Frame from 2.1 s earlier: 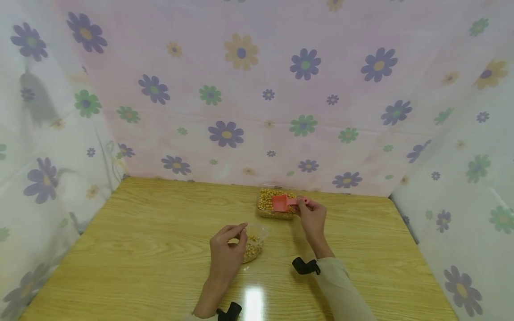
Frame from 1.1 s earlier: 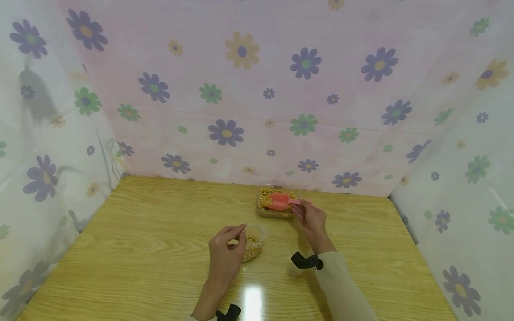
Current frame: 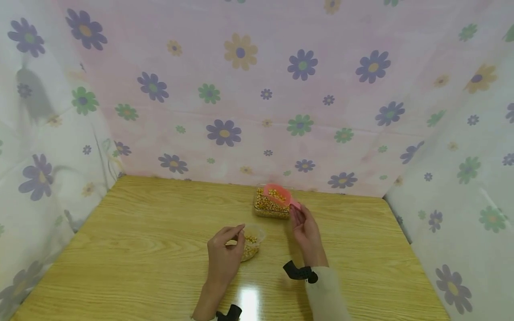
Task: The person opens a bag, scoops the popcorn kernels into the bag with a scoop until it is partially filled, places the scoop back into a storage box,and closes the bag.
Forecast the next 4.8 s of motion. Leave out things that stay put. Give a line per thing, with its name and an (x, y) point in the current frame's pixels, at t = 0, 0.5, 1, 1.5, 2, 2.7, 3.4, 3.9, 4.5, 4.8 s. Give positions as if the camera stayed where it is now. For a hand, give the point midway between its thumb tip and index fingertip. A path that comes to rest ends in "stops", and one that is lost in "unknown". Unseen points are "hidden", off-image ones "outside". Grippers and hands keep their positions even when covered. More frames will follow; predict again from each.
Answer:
pink plastic scoop: (280, 197) (280, 210) (275, 228) (273, 235) (271, 236) (269, 232) (266, 234) (290, 214) (297, 199) (294, 200)
right hand: (296, 204) (295, 219) (293, 229) (290, 233) (289, 230) (285, 224) (277, 226) (306, 207) (297, 193) (290, 197)

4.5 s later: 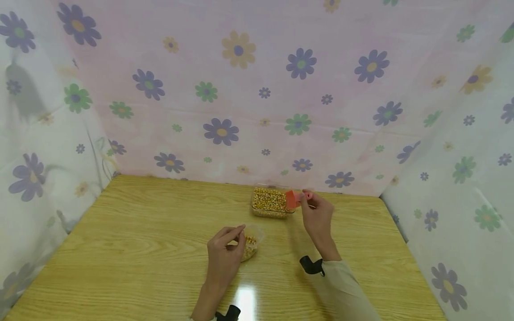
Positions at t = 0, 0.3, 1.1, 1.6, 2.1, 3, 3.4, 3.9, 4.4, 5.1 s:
pink plastic scoop: (295, 199) (292, 200) (287, 204) (286, 203) (285, 204) (272, 217) (267, 226) (271, 232) stops
right hand: (295, 193) (288, 197) (299, 201) (300, 207) (300, 209) (288, 223) (286, 228) (292, 228) (291, 227) (282, 229)

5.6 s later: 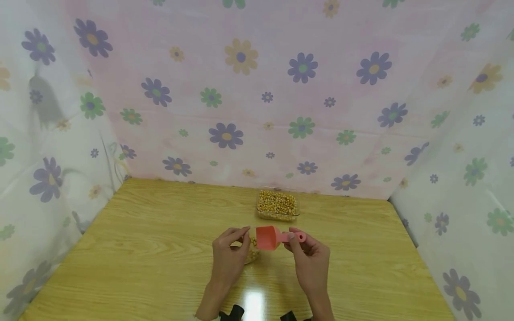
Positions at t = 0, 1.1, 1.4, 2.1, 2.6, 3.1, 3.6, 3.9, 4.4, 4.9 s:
pink plastic scoop: (271, 238) (301, 203) (295, 199) (285, 201) (283, 202) (286, 200) (286, 199) (284, 201) (282, 210) (281, 228)
right hand: (284, 231) (307, 196) (301, 194) (296, 196) (295, 199) (299, 200) (302, 203) (300, 206) (300, 216) (301, 230)

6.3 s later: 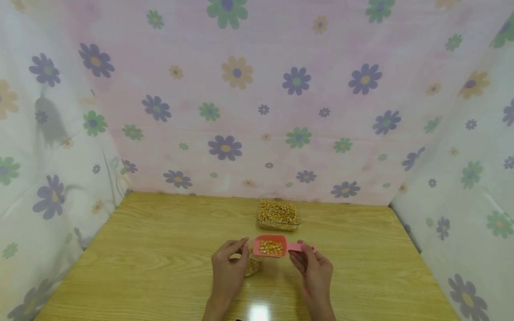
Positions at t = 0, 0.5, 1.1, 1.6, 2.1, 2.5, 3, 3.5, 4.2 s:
pink plastic scoop: (275, 246) (271, 248) (268, 251) (267, 252) (284, 238) (294, 213) (298, 208) (290, 214) (289, 215)
right hand: (294, 240) (288, 241) (275, 245) (274, 246) (298, 231) (303, 208) (296, 205) (298, 210) (302, 214)

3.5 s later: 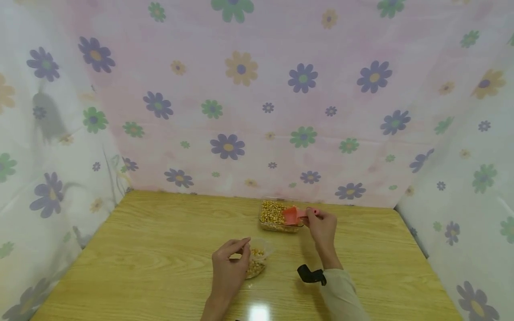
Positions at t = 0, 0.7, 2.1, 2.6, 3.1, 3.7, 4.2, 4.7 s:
pink plastic scoop: (293, 216) (292, 217) (285, 225) (287, 238) (277, 252) (276, 252) (272, 251) (271, 253)
right hand: (301, 211) (306, 216) (303, 232) (305, 243) (297, 252) (297, 246) (285, 243) (278, 245)

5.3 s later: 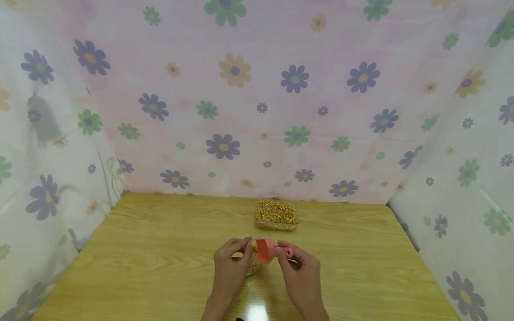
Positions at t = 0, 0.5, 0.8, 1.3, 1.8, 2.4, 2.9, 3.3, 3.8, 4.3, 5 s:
pink plastic scoop: (268, 251) (282, 233) (292, 215) (287, 212) (284, 213) (283, 211) (283, 211) (281, 218) (278, 227) (279, 235) (271, 244)
right hand: (271, 245) (294, 226) (302, 210) (293, 208) (294, 208) (297, 212) (298, 216) (297, 223) (294, 234) (298, 240) (291, 239)

